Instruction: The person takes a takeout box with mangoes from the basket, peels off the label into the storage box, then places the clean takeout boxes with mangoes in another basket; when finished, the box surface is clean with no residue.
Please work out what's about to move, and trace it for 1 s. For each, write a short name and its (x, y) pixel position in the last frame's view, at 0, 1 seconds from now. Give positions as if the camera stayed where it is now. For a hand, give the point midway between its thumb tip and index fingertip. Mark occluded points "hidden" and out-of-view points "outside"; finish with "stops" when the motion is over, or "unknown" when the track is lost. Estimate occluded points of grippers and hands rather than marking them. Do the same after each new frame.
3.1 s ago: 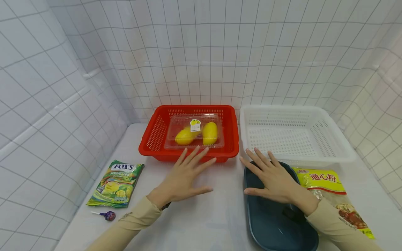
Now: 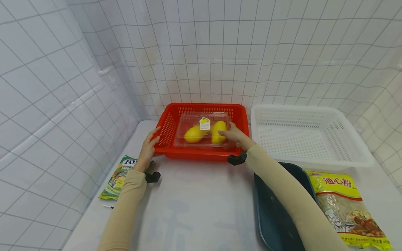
clear plastic takeout box with two mangoes: (203, 130) (217, 120)
white and yellow sticker label: (205, 123) (218, 111)
right hand: (218, 127) (234, 111)

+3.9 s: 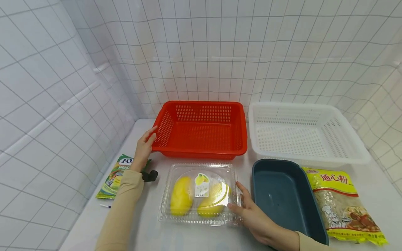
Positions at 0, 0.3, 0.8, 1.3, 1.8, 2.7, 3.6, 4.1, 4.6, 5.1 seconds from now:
left hand: (149, 129) (143, 133) (175, 171) (185, 187) unknown
right hand: (225, 192) (225, 192) (226, 191) (230, 189) (213, 177) (196, 187) stops

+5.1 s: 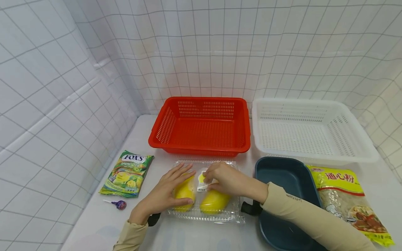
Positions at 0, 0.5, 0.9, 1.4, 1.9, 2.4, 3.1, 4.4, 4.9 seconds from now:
white and yellow sticker label: (203, 181) (203, 180) (202, 176) (207, 161) (230, 155) (271, 156) (283, 177) (279, 193) (278, 195)
right hand: (199, 187) (198, 184) (199, 180) (204, 166) (229, 158) (270, 158) (282, 179) (277, 198) (277, 199)

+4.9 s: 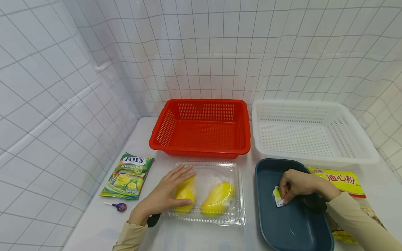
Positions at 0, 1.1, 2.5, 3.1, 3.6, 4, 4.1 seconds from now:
right hand: (277, 201) (277, 204) (277, 204) (274, 201) (318, 150) (363, 127) (364, 130)

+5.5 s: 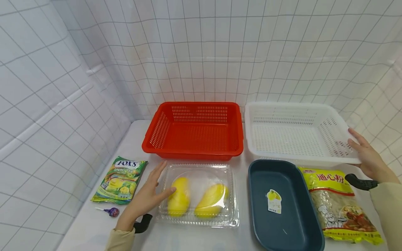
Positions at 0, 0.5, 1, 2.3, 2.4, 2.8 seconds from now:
clear plastic takeout box with two mangoes: (197, 195) (197, 194) (198, 193) (217, 136) (224, 131) (252, 117)
left hand: (166, 175) (166, 173) (165, 174) (180, 123) (186, 117) (216, 103)

